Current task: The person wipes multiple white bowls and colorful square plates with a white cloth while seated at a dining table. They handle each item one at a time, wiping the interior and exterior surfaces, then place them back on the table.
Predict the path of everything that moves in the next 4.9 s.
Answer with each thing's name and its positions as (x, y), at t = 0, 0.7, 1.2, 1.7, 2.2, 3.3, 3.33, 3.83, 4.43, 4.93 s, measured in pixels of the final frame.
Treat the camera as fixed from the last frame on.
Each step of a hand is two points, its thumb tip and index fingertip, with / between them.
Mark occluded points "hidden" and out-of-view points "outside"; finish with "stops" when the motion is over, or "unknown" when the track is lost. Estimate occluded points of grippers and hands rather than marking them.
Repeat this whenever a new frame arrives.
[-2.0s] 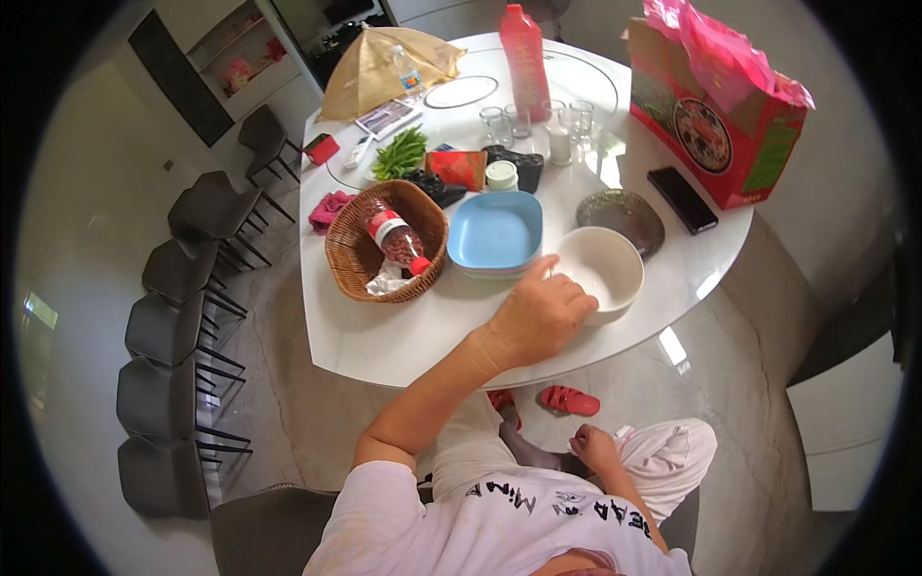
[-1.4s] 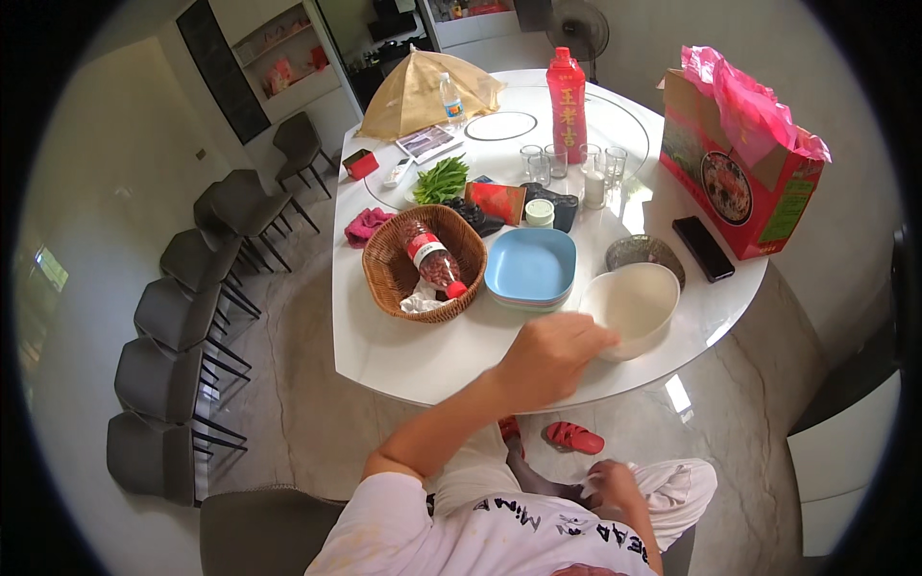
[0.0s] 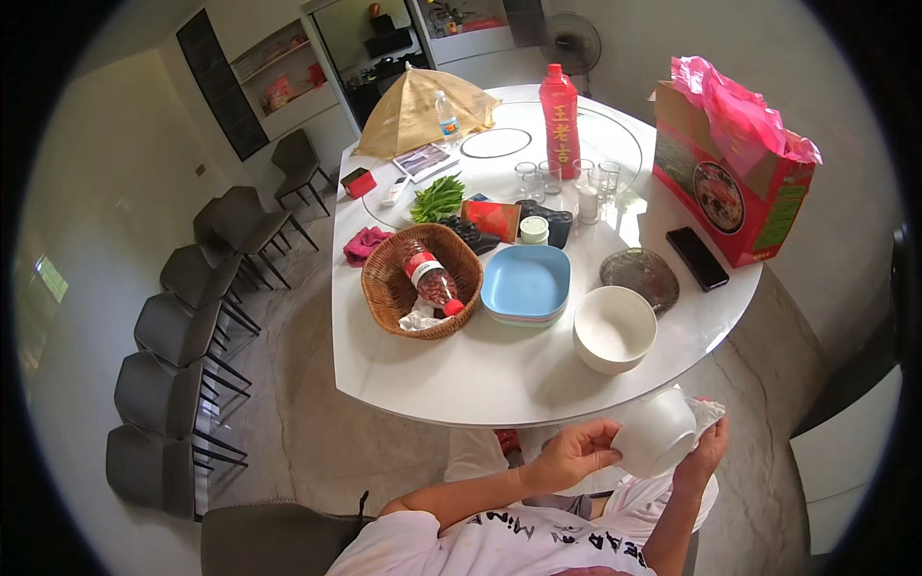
white bowl: (655, 432) (614, 431) (617, 462) (614, 474) (520, 382) (505, 355) stops
white bowl: (615, 327) (615, 327) (615, 327) (615, 327) (615, 327) (615, 327) (615, 327) (617, 320) (658, 402) (632, 400)
white wiping cloth: (706, 415) (645, 454) (643, 427) (640, 400) (594, 439) (590, 453) (590, 452) (593, 454) (664, 447) (617, 464)
left hand: (616, 460)/(630, 440) (591, 432)/(613, 404) (605, 491)/(628, 423) (588, 505)/(611, 424) (521, 406)/(467, 333) (594, 363)/(602, 350) (594, 363)/(601, 353) (599, 355)/(605, 351) (628, 440)/(628, 436) (583, 400)/(592, 397)
right hand: (710, 413)/(700, 404) (637, 463)/(652, 454) (605, 458)/(612, 447) (643, 432)/(644, 421) (602, 455)/(604, 444) (603, 472)/(604, 462) (603, 471)/(605, 461) (601, 462)/(603, 451) (667, 442)/(677, 433) (622, 457)/(637, 453)

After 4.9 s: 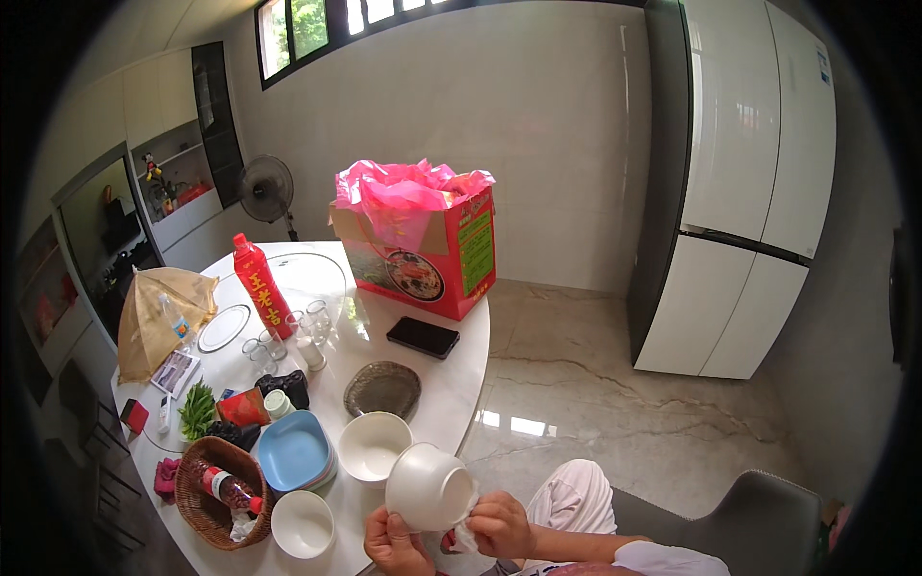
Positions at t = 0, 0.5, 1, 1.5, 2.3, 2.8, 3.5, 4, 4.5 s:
white bowl: (429, 487) (450, 490) (469, 496) (465, 505) (380, 530) (278, 524) (299, 523) stops
white wiping cloth: (467, 533) (477, 522) (508, 464) (471, 548) (477, 473) (472, 511) (469, 513) (474, 512) (475, 507)
left hand: (392, 514)/(400, 506) (423, 514)/(423, 505) (428, 512)/(436, 500) (437, 528)/(468, 515) (380, 560)/(335, 509) (244, 537)/(234, 517) (381, 482)/(378, 471) (385, 480)/(386, 472) (368, 478)/(372, 464)
right hand: (469, 524)/(470, 516) (484, 504)/(485, 496) (504, 457)/(491, 453) (465, 543)/(459, 535) (487, 478)/(483, 476) (478, 506)/(475, 503) (481, 512)/(477, 508) (488, 509)/(483, 506) (492, 503)/(486, 497)

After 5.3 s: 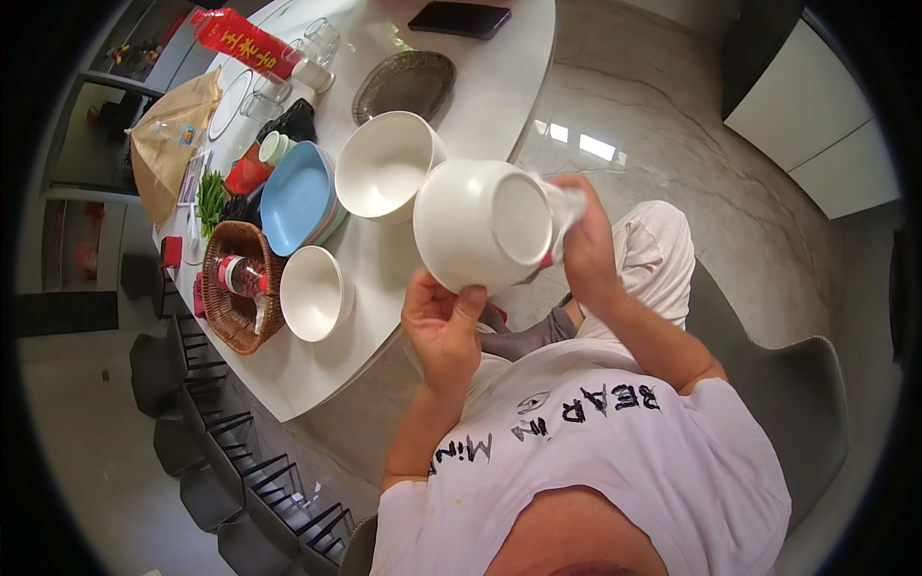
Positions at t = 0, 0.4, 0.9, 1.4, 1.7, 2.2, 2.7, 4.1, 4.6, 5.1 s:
white bowl: (483, 225) (490, 229) (511, 238) (508, 240) (475, 270) (516, 294) (287, 331) (308, 295) stops
white bowl: (388, 166) (388, 166) (388, 166) (388, 166) (388, 166) (388, 166) (388, 166) (375, 164) (531, 234) (472, 233)
white wiping cloth: (562, 209) (540, 206) (560, 191) (551, 250) (514, 310) (512, 278) (510, 255) (522, 278) (490, 307) (544, 239)
left hand: (482, 285)/(462, 262) (488, 277)/(471, 257) (495, 288)/(483, 263) (463, 287)/(492, 235) (424, 290)/(473, 248) (485, 322)/(499, 252) (331, 364)/(222, 349) (382, 221)/(386, 193) (499, 314)/(488, 296) (463, 287)/(449, 262)
right hand: (551, 213)/(541, 194) (540, 210)/(544, 194) (559, 185)/(550, 176) (542, 253)/(536, 238) (519, 311)/(506, 295) (510, 329)/(498, 320) (527, 262)/(519, 253) (533, 277)/(529, 267) (525, 304)/(522, 300) (533, 246)/(536, 235)

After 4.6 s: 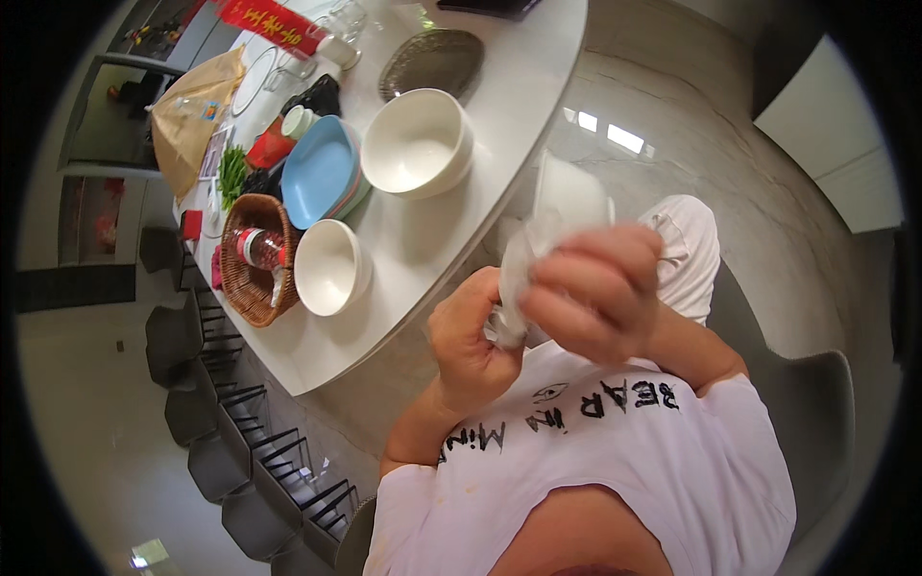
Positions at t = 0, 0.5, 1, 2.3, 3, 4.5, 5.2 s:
white bowl: (562, 216) (500, 212) (508, 227) (315, 270) stops
white bowl: (415, 141) (415, 141) (415, 141) (415, 141) (411, 137) (547, 222) (528, 232)
white wiping cloth: (516, 288) (573, 223) (553, 233) (558, 251) (559, 247) (604, 162) (533, 303)
left hand: (523, 297)/(513, 277) (488, 267)/(474, 240) (500, 267)/(488, 245) (424, 192)/(423, 179) (427, 191)/(437, 154) (501, 268)/(504, 248) (491, 256)/(523, 226)
right hand: (551, 288)/(550, 283) (561, 230)/(565, 218) (563, 226)/(571, 218) (565, 242)/(571, 235) (570, 236)/(575, 232) (609, 153)/(606, 158) (539, 296)/(532, 292)

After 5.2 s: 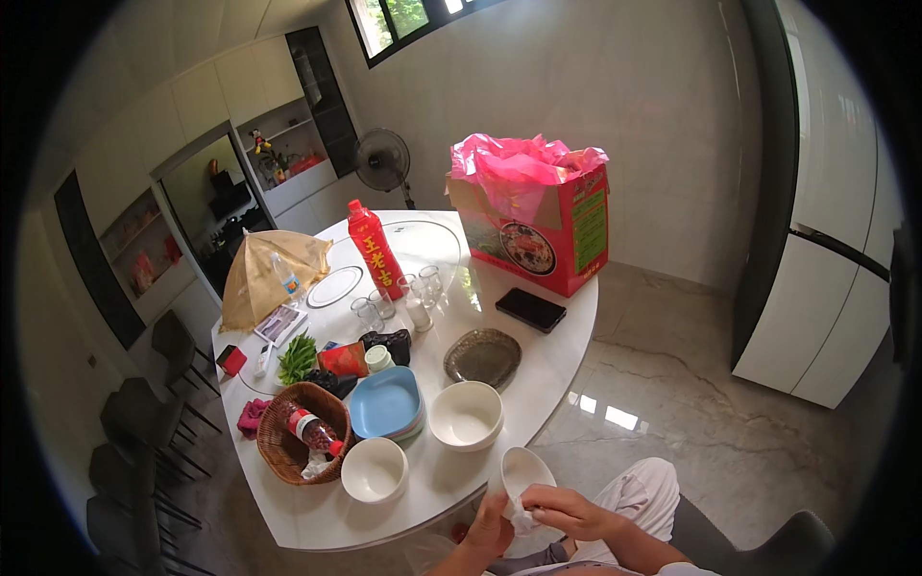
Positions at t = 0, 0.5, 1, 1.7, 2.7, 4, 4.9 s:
white bowl: (526, 481) (520, 492) (405, 486) (371, 469) stops
white bowl: (467, 415) (467, 415) (467, 415) (467, 415) (467, 411) (537, 460) (559, 475)
white wiping cloth: (524, 518) (553, 486) (575, 458) (557, 474) (566, 480) (576, 459) (559, 447)
left hand: (499, 492)/(522, 478) (531, 517)/(520, 465) (403, 507)/(353, 463) (386, 490)/(345, 472) (469, 445)/(469, 439) (527, 490)/(525, 475) (540, 516)/(542, 500)
right hand: (529, 514)/(525, 512) (537, 510)/(527, 500) (576, 461)/(579, 447) (563, 480)/(559, 464) (569, 483)/(567, 471) (578, 466)/(578, 457) (562, 454)/(532, 463)

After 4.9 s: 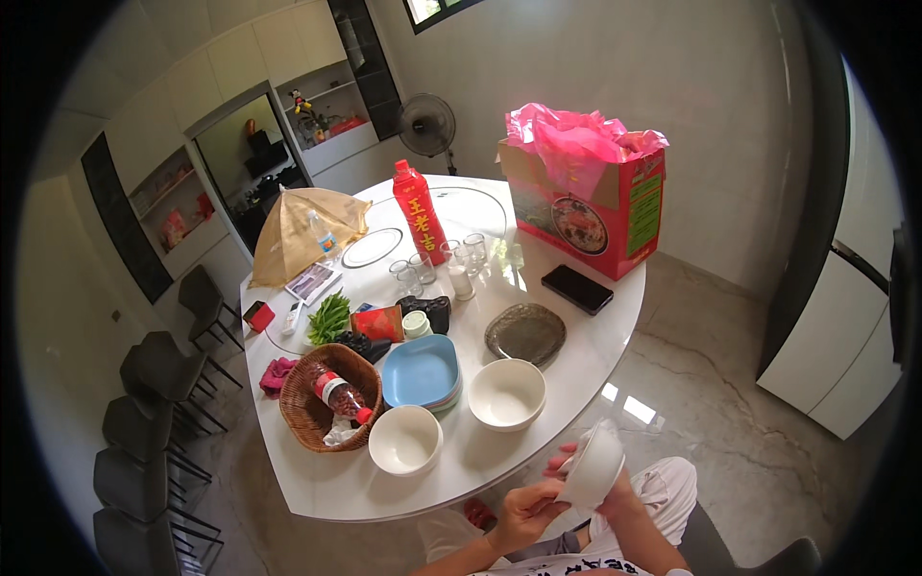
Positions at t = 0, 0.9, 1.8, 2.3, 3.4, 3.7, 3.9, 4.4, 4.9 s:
white bowl: (592, 467) (408, 434) (423, 435) (423, 435) (423, 435) hidden hidden hidden hidden
white bowl: (507, 393) (507, 393) (514, 390) (574, 480) (394, 419) (419, 434) stops
white bowl: hidden hidden hidden (507, 394) (507, 394) (507, 394) (507, 394) (504, 392) (575, 469)
white wiping cloth: (594, 436) (576, 486) (598, 468) (575, 449) (570, 499) (573, 506) (567, 509) (564, 508) (598, 493)
left hand: (567, 507)/(572, 491) (432, 464)/(423, 448) (483, 423)/(486, 413) (554, 499)/(555, 487) (391, 456)/(392, 447) (453, 459)/(437, 437) (504, 431)/(505, 417) (494, 427)/(503, 418) (548, 502)/(550, 485)
right hand: (596, 445)/(564, 450) (565, 485)/(557, 487) (591, 462)/(583, 467) (581, 450)/(574, 425) (574, 497)/(574, 494) (574, 506)/(575, 500) (568, 510)/(569, 504) (565, 508)/(568, 505) (584, 493)/(596, 470)

